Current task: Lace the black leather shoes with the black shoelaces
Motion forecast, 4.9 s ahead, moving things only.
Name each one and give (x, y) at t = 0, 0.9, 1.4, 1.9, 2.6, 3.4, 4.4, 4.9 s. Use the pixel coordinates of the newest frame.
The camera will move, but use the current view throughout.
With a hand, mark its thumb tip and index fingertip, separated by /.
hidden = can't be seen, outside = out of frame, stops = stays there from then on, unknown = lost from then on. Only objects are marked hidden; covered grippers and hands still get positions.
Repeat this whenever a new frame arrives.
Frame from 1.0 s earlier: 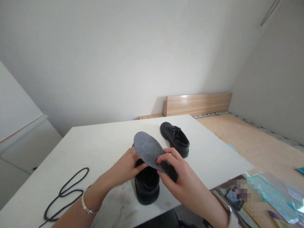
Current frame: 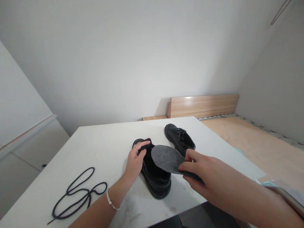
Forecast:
gray felt insole: (175, 162) hidden hidden hidden hidden (146, 181) stops
black leather shoe: (153, 172) (151, 175) (151, 173) (153, 173) (145, 185) (145, 178) stops
black shoelace: (75, 193) (75, 193) (75, 193) (75, 193) (75, 193) (76, 193) (113, 181) (158, 179)
left hand: (145, 149)/(150, 143) (142, 157)/(147, 141) (142, 158)/(148, 142) (141, 159)/(148, 142) (135, 172)/(147, 165) (64, 215)/(64, 218) (24, 204)/(29, 194) (25, 176)/(19, 170)
right hand: (188, 175)/(181, 177) (146, 158)/(146, 161) (146, 158)/(146, 162) unknown

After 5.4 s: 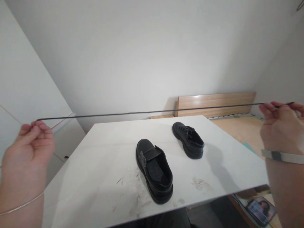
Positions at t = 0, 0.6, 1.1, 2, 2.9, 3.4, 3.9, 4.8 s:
black shoelace: (164, 111) (142, 141) (139, 140) (140, 137) (152, 140) stops
right hand: (276, 112)/(299, 103) (202, 118)/(205, 116) (158, 144)/(158, 146) (158, 146)/(157, 148) (157, 146)/(156, 148) (157, 146)/(156, 148) (156, 147)/(156, 149) (159, 156)/(153, 148)

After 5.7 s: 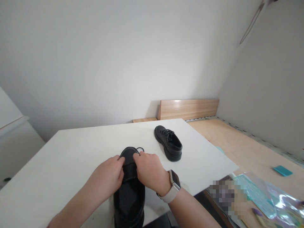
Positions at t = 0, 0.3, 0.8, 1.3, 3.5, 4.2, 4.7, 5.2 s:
black leather shoe: (129, 187) (129, 188) (130, 191) (130, 191) hidden (129, 188) (126, 192) (124, 193)
black shoelace: (140, 149) (139, 149) (116, 154) (124, 148) (125, 146) (120, 143) (105, 128) (105, 140)
left hand: (119, 168)/(124, 169) (120, 166)/(125, 167) (113, 132)/(114, 132) (125, 130)/(126, 131) unknown
right hand: (140, 164)/(137, 163) (139, 159)/(136, 162) (135, 139)/(135, 138) (128, 132)/(131, 131) (126, 133)/(126, 133) (122, 112)/(115, 113) unknown

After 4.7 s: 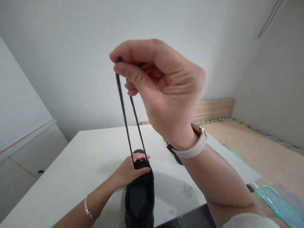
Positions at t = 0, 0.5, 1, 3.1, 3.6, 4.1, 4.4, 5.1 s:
black shoelace: (127, 130) (129, 140) (137, 136) (136, 159) (141, 163) (142, 161) stops
left hand: (150, 169)/(150, 160) (147, 163)/(149, 164) (151, 173)/(152, 167) (79, 124)/(78, 127) unknown
right hand: (118, 63)/(112, 67) (115, 97)/(84, 94) (135, 83)/(127, 87) (202, 126)/(202, 127) (202, 155)/(199, 154) (191, 156)/(187, 153) (162, 164)/(160, 163) (156, 164)/(151, 166)

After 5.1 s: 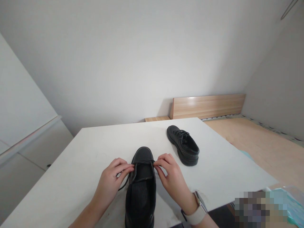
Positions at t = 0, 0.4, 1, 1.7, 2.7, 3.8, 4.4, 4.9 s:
black shoelace: (143, 162) (143, 162) (143, 163) (147, 169) (146, 161) (145, 164) stops
right hand: (159, 166)/(153, 168) (157, 166)/(151, 168) (156, 169)/(151, 172) (165, 117)/(161, 119) (169, 127)/(168, 128) (160, 168)/(157, 172) (153, 174)/(149, 169) (156, 169)/(152, 174)

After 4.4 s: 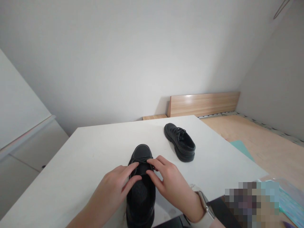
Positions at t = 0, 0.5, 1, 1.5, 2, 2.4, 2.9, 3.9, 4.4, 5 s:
left hand: (135, 173)/(139, 166) (133, 169)/(136, 171) (133, 160)/(135, 164) (138, 148)/(137, 145) (137, 150)/(137, 148) (134, 157)/(137, 149) (109, 154)/(111, 154) (126, 183)/(131, 191) (126, 184)/(132, 186) (129, 179)/(133, 183)
right hand: (150, 171)/(146, 166) (153, 166)/(150, 171) (149, 158)/(145, 161) (142, 145)/(136, 149) (139, 150)/(137, 142) (150, 145)/(150, 145) (169, 143)/(168, 145) (159, 177)/(158, 180) (157, 178)/(156, 181) (158, 174)/(157, 179)

